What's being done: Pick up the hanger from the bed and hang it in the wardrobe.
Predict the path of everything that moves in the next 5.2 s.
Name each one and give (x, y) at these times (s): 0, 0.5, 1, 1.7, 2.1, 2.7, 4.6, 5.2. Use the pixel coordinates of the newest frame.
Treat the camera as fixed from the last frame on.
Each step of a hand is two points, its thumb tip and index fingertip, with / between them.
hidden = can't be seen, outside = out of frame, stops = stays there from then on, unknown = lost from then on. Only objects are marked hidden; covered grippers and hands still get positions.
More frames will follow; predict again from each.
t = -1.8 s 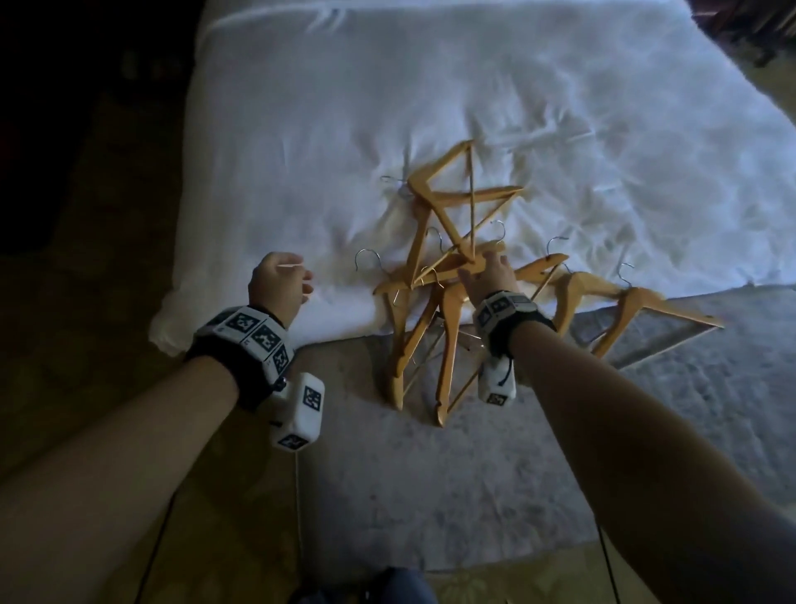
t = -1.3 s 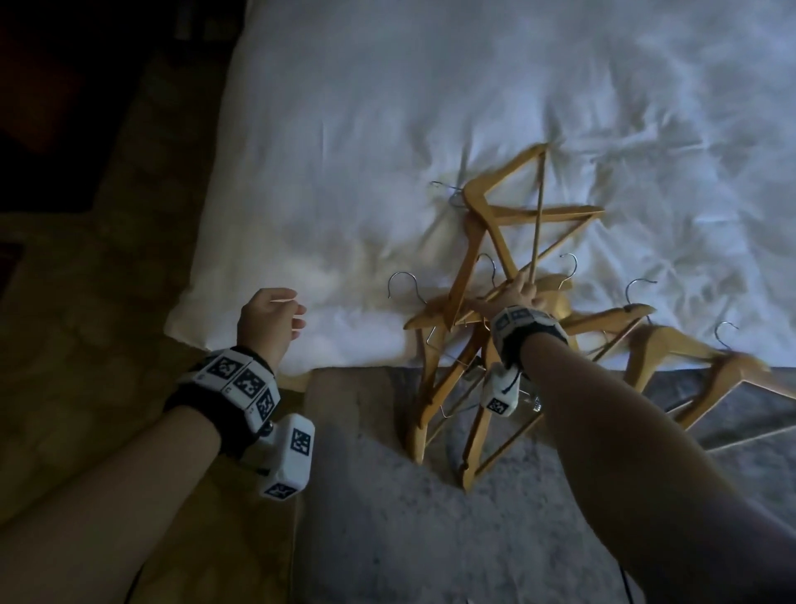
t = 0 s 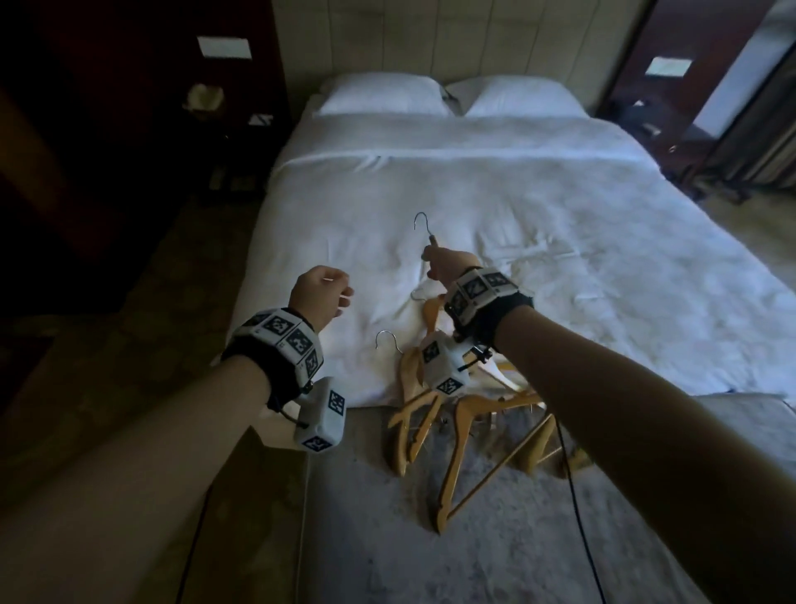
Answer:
wooden hanger with metal hook: (438, 264) (374, 367) (357, 448) outside hidden hidden hidden hidden
left hand: (342, 275)/(347, 276) (276, 388)/(285, 391) (273, 448)/(278, 457) outside unknown
right hand: (422, 251)/(422, 256) (357, 416)/(391, 404) (348, 513)/(378, 509) outside unknown

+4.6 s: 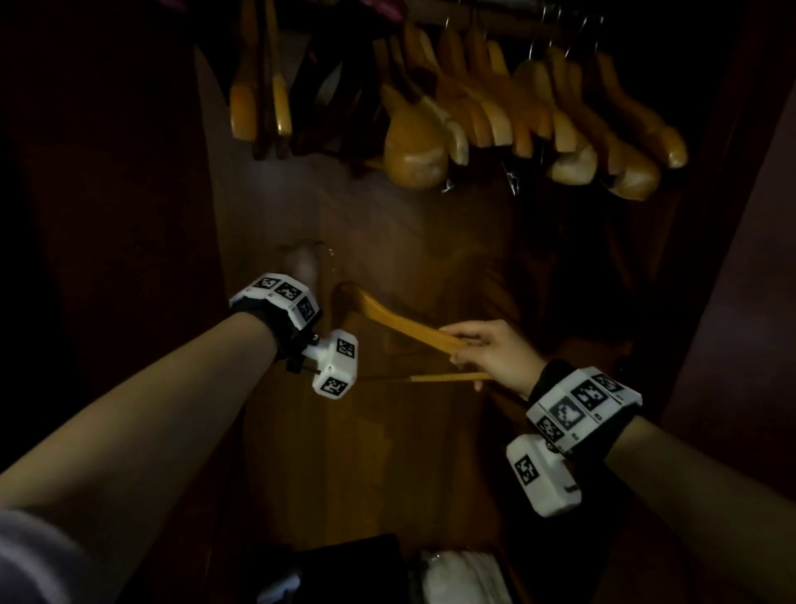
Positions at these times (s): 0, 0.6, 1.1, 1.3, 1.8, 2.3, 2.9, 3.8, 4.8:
wooden hanger with metal hook: (392, 326) (319, 195) (301, 62) (293, 49) (293, 71) (300, 86) stops
left hand: (303, 257)/(279, 250) (229, 92)/(229, 91) (209, 135)/(211, 108) (215, 157)/(213, 103) (231, 155)/(232, 111) (248, 177)/(222, 136) outside unknown
right hand: (451, 356)/(432, 331) (358, 229)/(350, 212) (326, 121)/(321, 95) (313, 97)/(307, 80) (302, 103)/(306, 104) (367, 214)/(363, 220) unknown

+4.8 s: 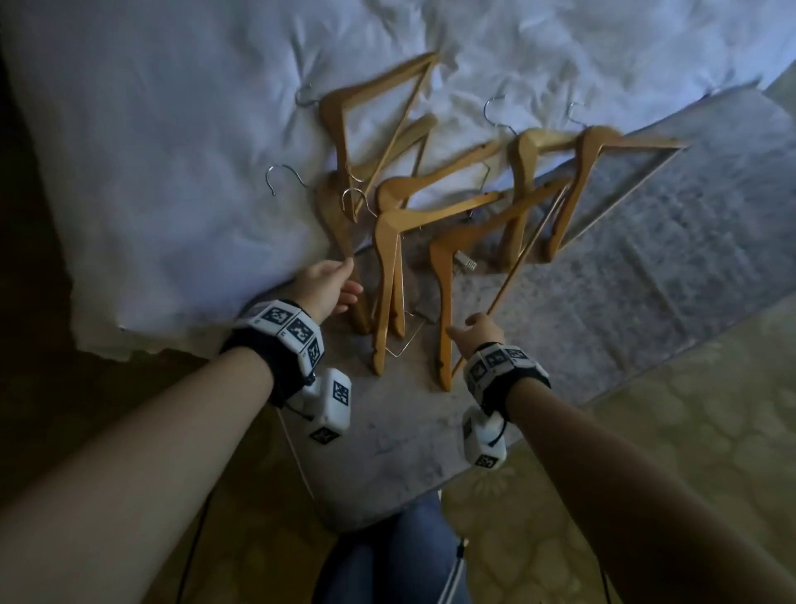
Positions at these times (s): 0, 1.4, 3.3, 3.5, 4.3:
wooden hanger with metal hook: (463, 259) (500, 151) hidden hidden hidden
left hand: (350, 257)/(357, 269) (272, 225)/(325, 152) unknown

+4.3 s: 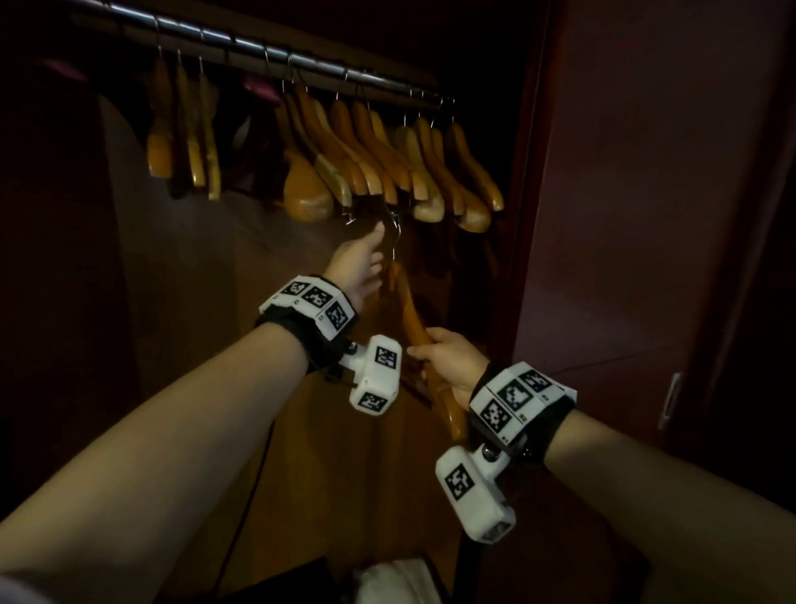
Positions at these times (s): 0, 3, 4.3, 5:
wooden hanger with metal hook: (414, 326) (424, 260) (399, 136) (411, 143)
left hand: (383, 228)/(372, 240) (377, 181)/(379, 182) (348, 186)/(352, 184) (343, 193)/(351, 189)
right hand: (407, 351)/(411, 334) (410, 274)/(413, 276) (395, 149)/(395, 150) (398, 153)/(409, 157)

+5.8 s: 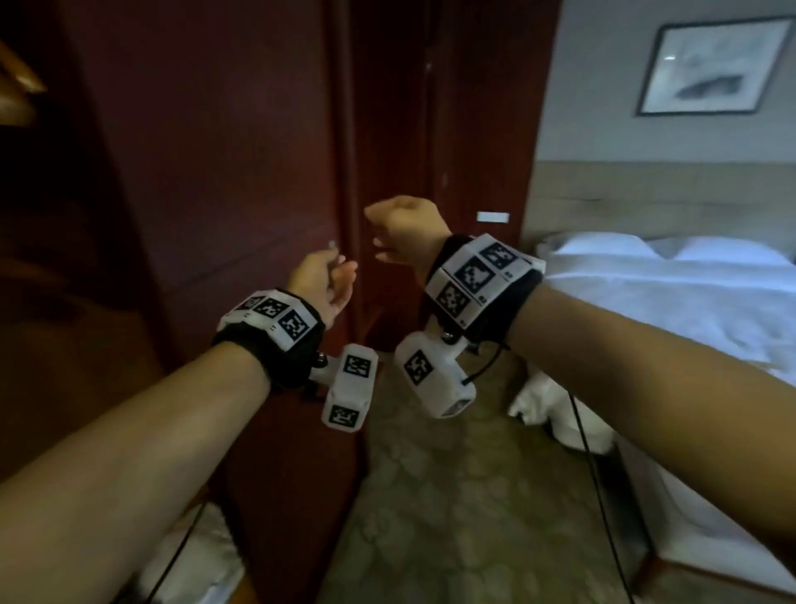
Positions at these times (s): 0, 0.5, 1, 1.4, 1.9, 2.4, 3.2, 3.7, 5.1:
wooden hanger with metal hook: hidden hidden outside outside outside outside outside outside (660, 362)
left hand: (337, 251)/(344, 259) (697, 290)/(714, 298) outside outside outside outside outside outside (585, 390)/(567, 383)
right hand: (364, 214)/(365, 220) outside outside outside outside outside outside outside (548, 352)/(549, 354)

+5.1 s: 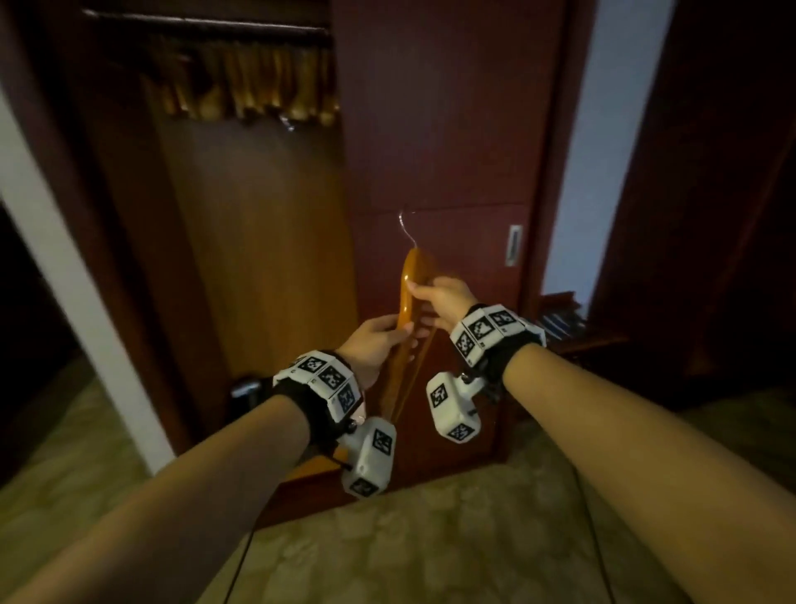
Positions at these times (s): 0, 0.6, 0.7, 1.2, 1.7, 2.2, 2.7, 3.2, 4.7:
wooden hanger with metal hook: (408, 305) (249, 196) (241, 183) (224, 163) (184, 141) (162, 117) (146, 88) (146, 80) hidden
left hand: (412, 328)/(421, 326) (276, 219)/(275, 225) (266, 198)/(266, 208) (220, 141)/(209, 149) (191, 103)/(147, 85) (178, 114)/(151, 90) (157, 110)/(139, 89) (149, 118)/(131, 95) (285, 180)/(281, 175)
right hand: (403, 288)/(408, 293) (270, 208)/(268, 223) (260, 203)/(265, 210) (251, 191)/(252, 176) (214, 165)/(217, 157) (192, 139)/(193, 134) (171, 100)/(173, 96) (170, 88)/(173, 85) (293, 163)/(293, 169)

